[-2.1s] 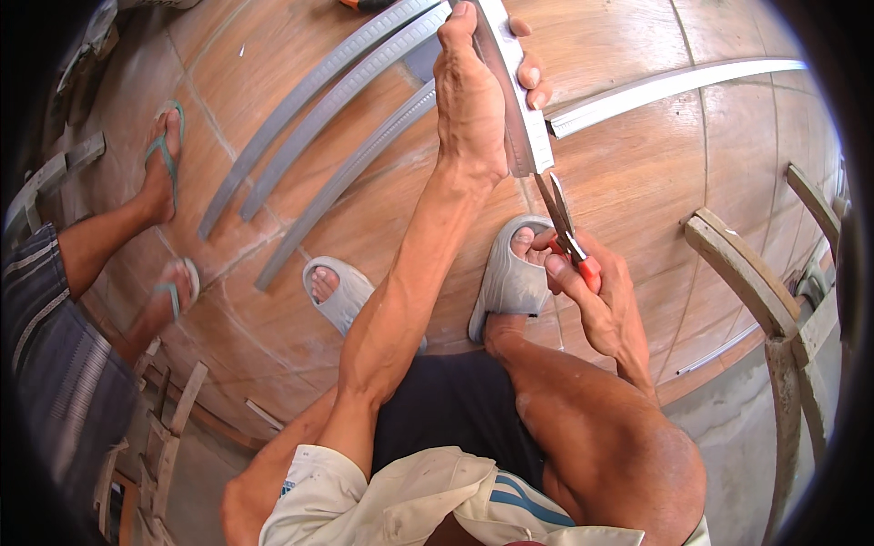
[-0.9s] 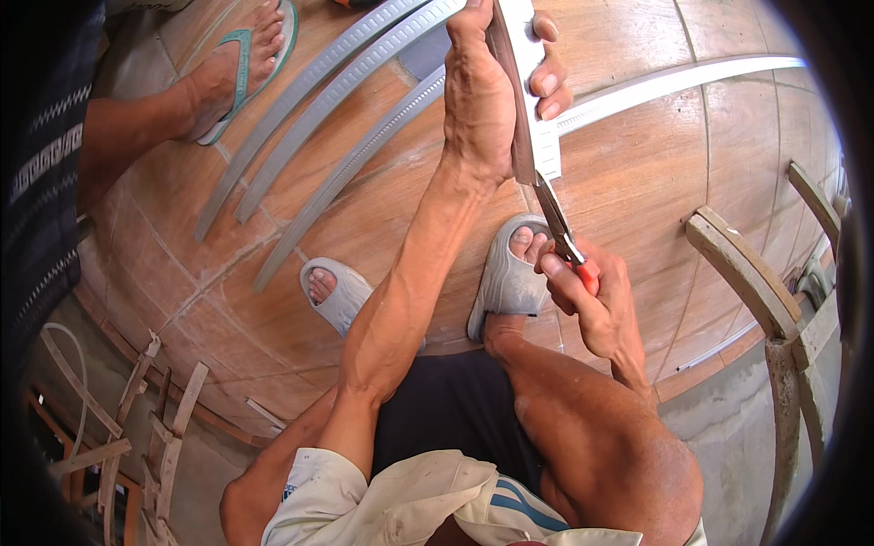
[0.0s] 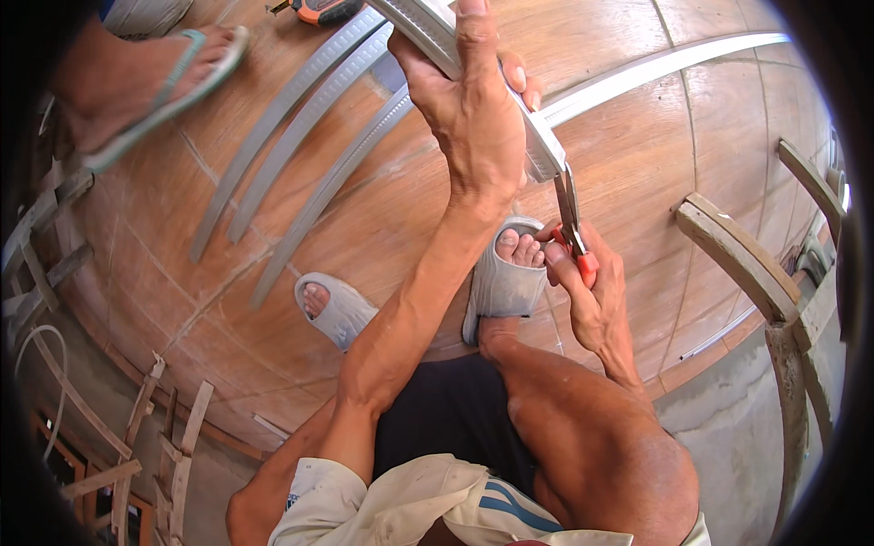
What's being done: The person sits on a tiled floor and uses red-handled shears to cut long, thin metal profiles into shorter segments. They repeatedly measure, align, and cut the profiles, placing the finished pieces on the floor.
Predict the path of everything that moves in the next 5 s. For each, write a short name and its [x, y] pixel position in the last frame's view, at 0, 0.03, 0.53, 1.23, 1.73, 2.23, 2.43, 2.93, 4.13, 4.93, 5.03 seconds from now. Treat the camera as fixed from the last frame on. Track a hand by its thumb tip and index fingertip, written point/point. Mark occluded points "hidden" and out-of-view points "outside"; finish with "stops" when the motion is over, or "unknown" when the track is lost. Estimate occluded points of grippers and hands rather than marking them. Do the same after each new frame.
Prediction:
red-handled metal shears: [575, 238] [575, 237] [579, 237] [582, 234] [580, 234] [579, 236] [579, 237] [561, 257] [533, 258] stops
long silver metal profile: [457, 57] [457, 57] [465, 51] [470, 52] [468, 47] [462, 46] [461, 48] [450, 80] [458, 97] stops
left hand: outside/[468, 8] outside/[466, 7] [482, 1]/[468, 6] [488, 3]/[464, 12] [491, 1]/[475, 7] [489, 6]/[457, 0] [486, 7]/[466, 5] [400, 25]/[438, 27] [383, 26]/[460, 36] [399, 20]/[469, 48] [403, 21]/[467, 47]
right hand: [552, 247]/[546, 240] [553, 246]/[546, 239] [554, 248]/[549, 246] [558, 243]/[554, 246] [556, 242]/[551, 246] [557, 243]/[548, 249] [556, 243]/[550, 249] [545, 281]/[533, 257] [520, 279]/[522, 274] [517, 274]/[526, 281] [517, 274]/[526, 283]

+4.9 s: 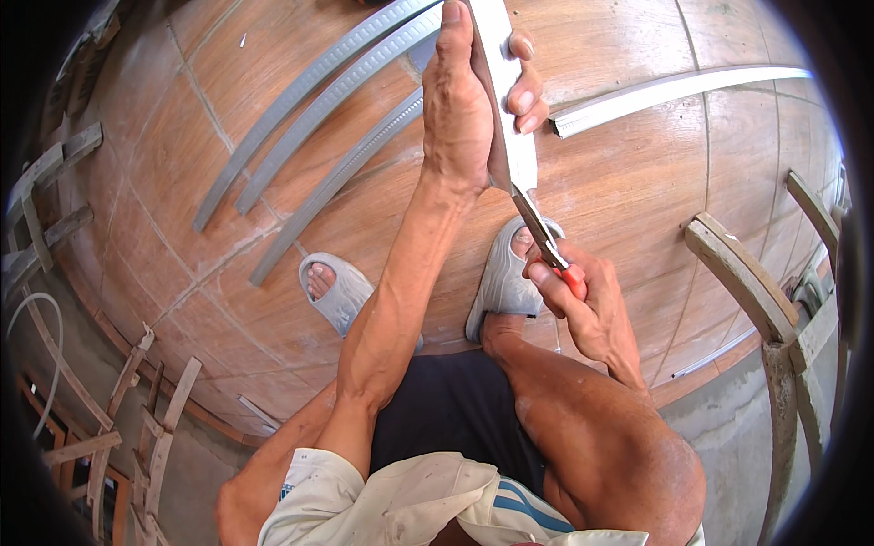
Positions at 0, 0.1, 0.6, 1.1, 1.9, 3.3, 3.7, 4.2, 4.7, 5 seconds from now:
red-handled metal shears: [552, 253] [552, 253] [557, 249] [588, 244] [599, 242] [603, 244] [591, 250] [578, 253] stops
long silver metal profile: [503, 85] [503, 83] [511, 84] [522, 74] [539, 56] [510, 48] [532, 76] [534, 84] stops
left hand: [460, 2]/[521, 41] [463, 3]/[520, 39] [472, 1]/[506, 22] [501, 6]/[509, 26] [534, 8]/[520, 17] [528, 21]/[513, 32] [505, 4]/[527, 27] [496, 1]/[529, 24] [499, 1]/[533, 26] [501, 1]/[535, 27]
right hand: [538, 270]/[544, 279] [538, 269]/[544, 280] [540, 265]/[544, 269] [566, 249]/[557, 248] [578, 248]/[571, 252] [586, 248]/[585, 254] [578, 262]/[566, 250] [561, 271]/[549, 261] stops

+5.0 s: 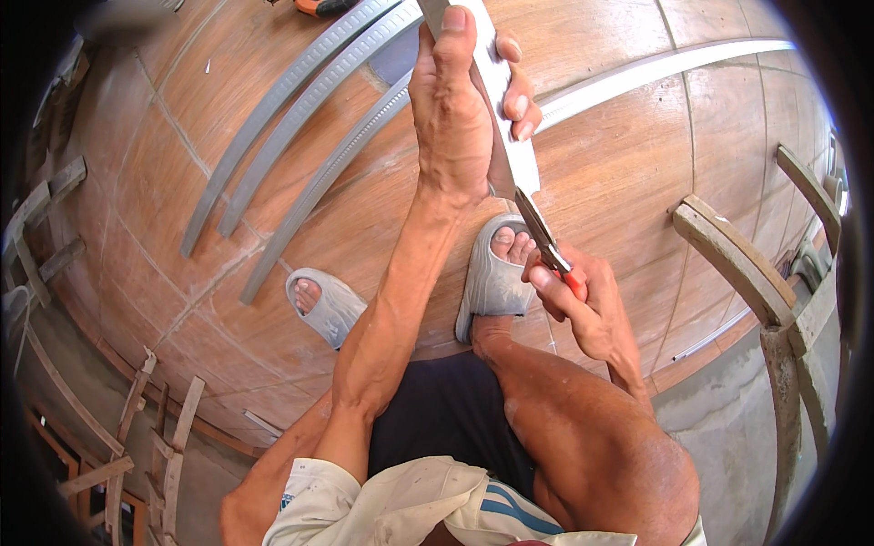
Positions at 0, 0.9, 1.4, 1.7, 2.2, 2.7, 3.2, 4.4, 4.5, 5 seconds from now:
red-handled metal shears: [552, 254] [544, 254] [543, 253] [546, 265] [557, 255] [551, 260] [583, 256] [578, 243] [577, 244] [588, 263]
long silver metal profile: [492, 87] [485, 89] [486, 86] [478, 82] [458, 77] [462, 77] [472, 71] [463, 75] [462, 74] [475, 81]
left hand: [444, 2]/[488, 24] [439, 5]/[490, 21] [437, 4]/[479, 13] [425, 5]/[453, 10] [468, 24]/[433, 10] [473, 34]/[408, 17] [497, 50]/[404, 33] [502, 55]/[406, 42] [499, 57]/[408, 45] [454, 38]/[461, 26]
right hand: [535, 274]/[524, 263] [530, 275]/[521, 271] [529, 271]/[518, 269] [529, 276]/[521, 252] [543, 274]/[535, 254] [532, 281]/[527, 276] [563, 269]/[555, 269] [560, 256]/[559, 275] [559, 256]/[559, 275] [559, 272]/[559, 238]

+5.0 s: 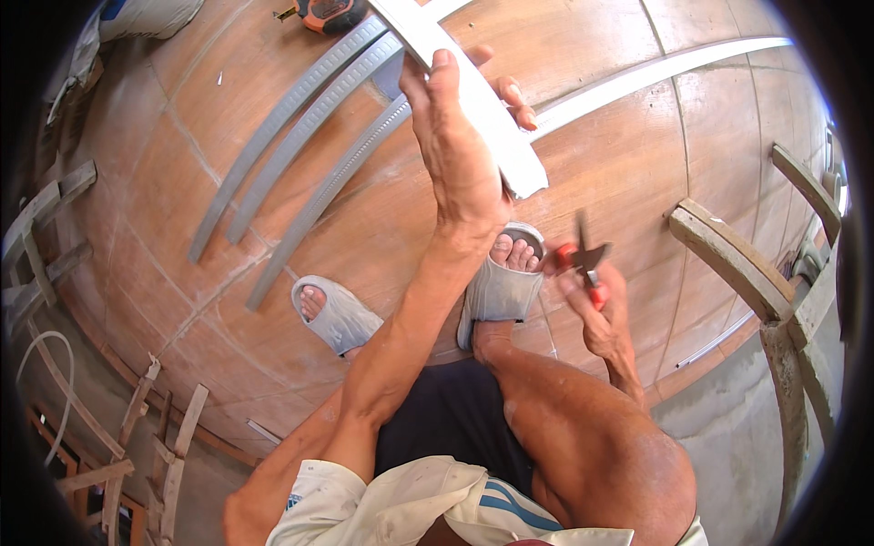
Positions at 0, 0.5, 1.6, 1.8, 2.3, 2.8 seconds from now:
red-handled metal shears: [584, 265] [612, 246] [667, 214] [666, 213] [687, 198] [659, 149]
long silver metal profile: [471, 93] [453, 94] [488, 52] [480, 37] [496, 42] [489, 45]
left hand: [450, 53]/[458, 42] [420, 66]/[464, 54] [583, 235]/[482, 90] [560, 201]/[519, 103] [563, 209]/[556, 135] [539, 201]/[546, 143]
right hand: [557, 274]/[557, 241] [523, 223]/[563, 174] [572, 179]/[608, 149] [564, 183]/[595, 148] [598, 190]/[620, 144] [598, 152]/[611, 118]

